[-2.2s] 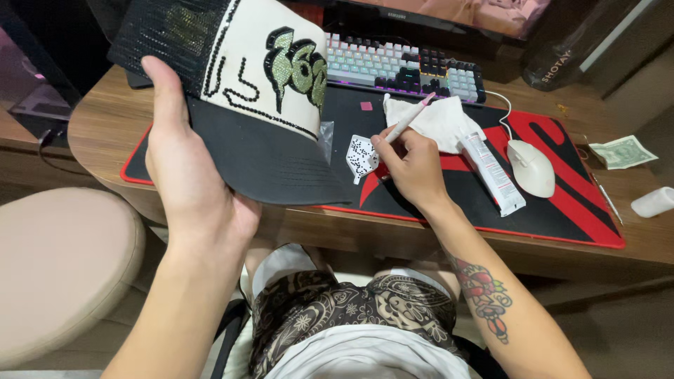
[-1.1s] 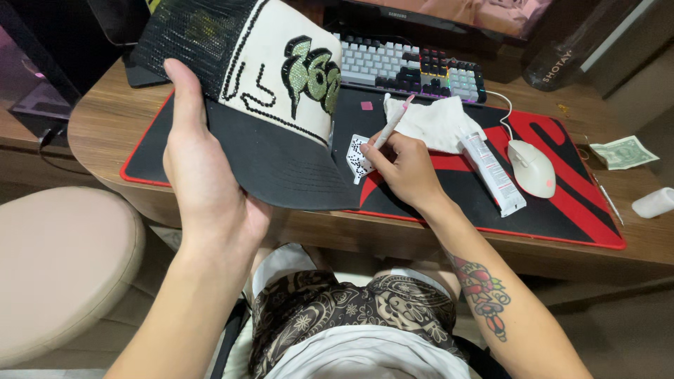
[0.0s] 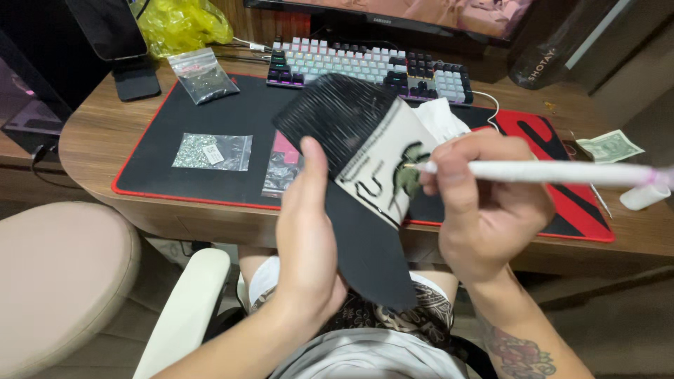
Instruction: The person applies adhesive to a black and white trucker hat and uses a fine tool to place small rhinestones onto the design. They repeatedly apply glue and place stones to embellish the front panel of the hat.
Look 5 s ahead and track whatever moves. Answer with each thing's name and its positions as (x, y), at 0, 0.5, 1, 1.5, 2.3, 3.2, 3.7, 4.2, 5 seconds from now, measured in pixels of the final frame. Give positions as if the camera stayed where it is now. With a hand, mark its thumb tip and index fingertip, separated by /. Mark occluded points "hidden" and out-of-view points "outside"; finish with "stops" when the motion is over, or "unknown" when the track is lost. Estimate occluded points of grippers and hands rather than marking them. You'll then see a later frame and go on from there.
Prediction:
black and white trucker hat: (358, 179) (367, 190) (367, 190) (367, 191) (368, 190) (339, 157) (301, 130) (302, 132) (310, 137)
white rhinestone picker pen with pink end: (548, 172) (532, 188) (528, 190) (526, 190) (529, 184) (565, 119) (434, 177) (413, 185) (404, 185)
left hand: (306, 143)/(351, 148) (322, 160)/(377, 155) (322, 159)/(373, 151) (323, 158)/(380, 154) (323, 160)/(376, 152) (274, 135)/(328, 126) (234, 129)/(272, 108) (237, 128)/(270, 111) (241, 128)/(277, 112)
right hand: (449, 152)/(451, 160) (432, 165)/(433, 171) (428, 167)/(430, 172) (423, 167)/(424, 176) (429, 163)/(430, 170) (495, 104)/(492, 114) (442, 166)/(427, 159) (434, 185)/(437, 182) (428, 191)/(425, 180)

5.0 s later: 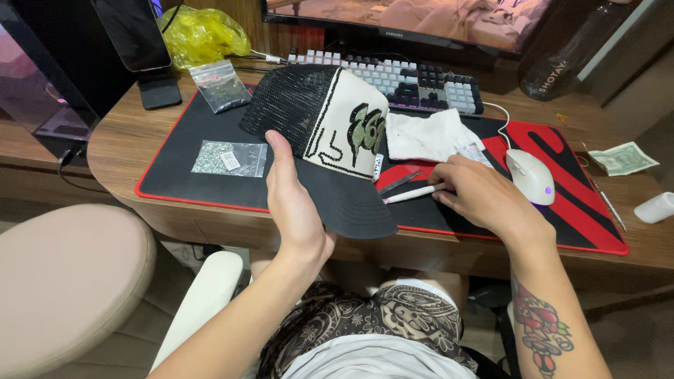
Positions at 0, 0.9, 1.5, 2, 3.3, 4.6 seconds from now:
black and white trucker hat: (326, 145) (329, 147) (319, 142) (277, 117) (315, 138) (413, 221)
white glue tube: (479, 159) (479, 159) hidden hidden (496, 143) (647, 212)
left hand: (263, 136)/(295, 121) (263, 133)/(304, 128) (255, 132)/(295, 128) (210, 103)/(254, 92) (252, 122)/(292, 115) (362, 185)/(399, 188)
right hand: (439, 199)/(436, 189) (436, 200)/(435, 190) (447, 186)/(446, 182) (414, 171)/(406, 168) (485, 150)/(504, 147) (612, 208)/(570, 165)

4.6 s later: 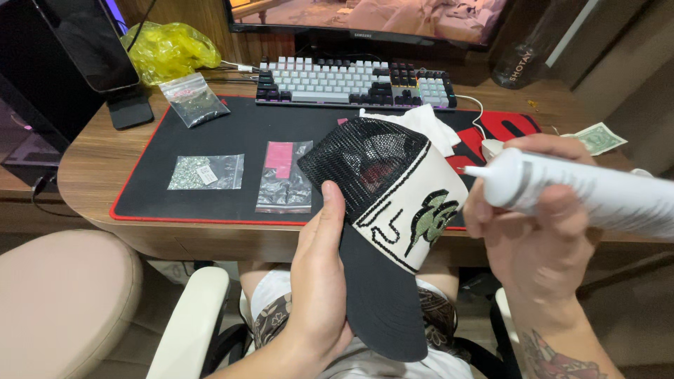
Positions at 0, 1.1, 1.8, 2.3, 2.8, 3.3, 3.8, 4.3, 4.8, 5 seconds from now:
white glue tube: (590, 192) (550, 269) stops
left hand: (326, 188)/(367, 188) (327, 197)/(382, 195) (326, 197)/(380, 193) (328, 196)/(386, 192) stops
right hand: (554, 191)/(521, 152) (451, 248)/(471, 202) (444, 247)/(466, 199) (446, 245)/(465, 198) (443, 245)/(465, 198) (445, 245)/(467, 199) (445, 243)/(466, 199) (447, 243)/(466, 199) stops

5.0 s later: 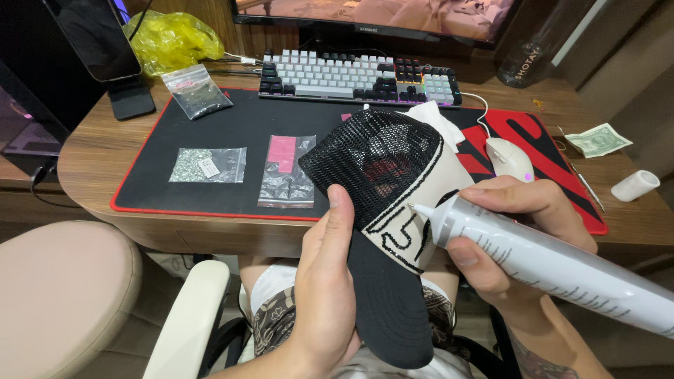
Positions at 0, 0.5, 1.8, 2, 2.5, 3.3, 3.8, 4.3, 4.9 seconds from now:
right hand: (456, 239)/(477, 197) (458, 238)/(478, 199) (466, 233)/(486, 199) (466, 232)/(488, 199) (466, 230)/(489, 199) (470, 229)/(491, 198) (471, 230)/(493, 199) (478, 246)/(498, 202) (458, 250)/(483, 203)

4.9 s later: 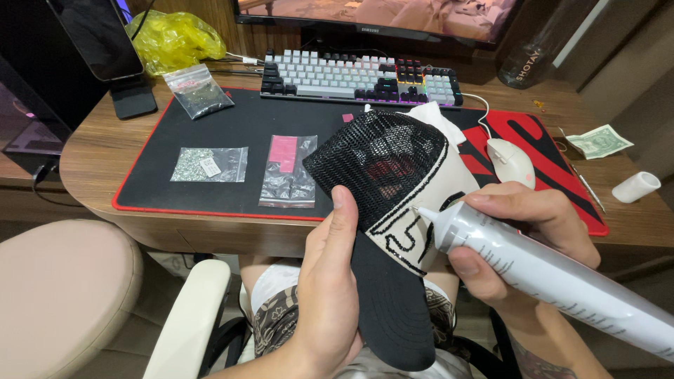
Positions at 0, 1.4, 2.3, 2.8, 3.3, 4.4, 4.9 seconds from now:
black and white trucker hat: (386, 221) (382, 206) (230, 123) (232, 124) (235, 124) (228, 122) (221, 122)
white rhinestone picker pen with pink end: hidden hidden (398, 188) (398, 188) (398, 188) (430, 137) (400, 145)
white glue tube: (558, 276) (603, 204) (480, 138) (465, 150) (458, 160) hidden (442, 173)
left hand: (337, 192)/(395, 188) (323, 165)/(382, 170) (133, 104)/(190, 72) (138, 103)/(194, 76) (142, 104)/(197, 77) (133, 102)/(187, 76) (126, 102)/(185, 69)
right hand: (458, 249)/(484, 203) (540, 183)/(546, 155) (490, 139)/(508, 94) (450, 155)/(469, 133) (440, 154)/(446, 153) (407, 167)/(413, 160) (365, 158)/(362, 155)

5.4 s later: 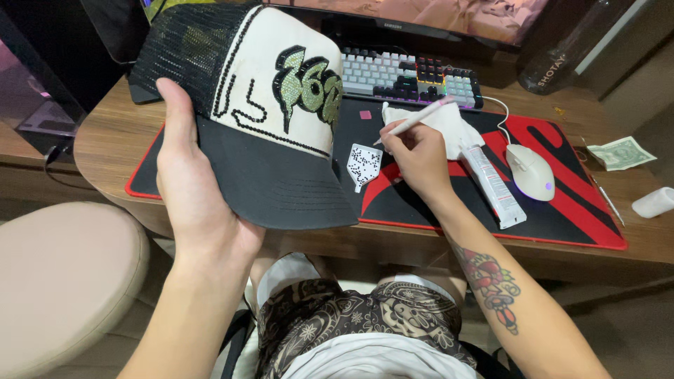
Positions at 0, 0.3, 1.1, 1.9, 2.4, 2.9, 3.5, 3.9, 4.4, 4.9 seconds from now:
black and white trucker hat: (254, 114) (253, 115) (258, 116) (285, 123) (389, 193) (395, 210) stops
white rhinestone picker pen with pink end: (414, 120) (405, 119) (398, 120) (451, 111) (587, 233) (582, 248) (579, 247) (579, 247) (577, 245) (586, 239)
left hand: (162, 86)/(220, 56) (161, 87)/(220, 54) (169, 88)/(227, 58) (202, 96)/(262, 85) (333, 162)/(388, 185) (348, 186)/(406, 186) (348, 186)/(407, 185) (349, 187)/(408, 181) (347, 186)/(407, 182) (348, 186)/(410, 191)
right hand: (386, 138)/(380, 139) (380, 144)/(376, 149) (376, 145)/(373, 155) (412, 129)/(409, 130) (480, 206)/(487, 201) (476, 217)/(478, 209) (465, 215)/(469, 209) (466, 214)/(467, 208) (462, 211)/(464, 207) (471, 212)/(472, 206)

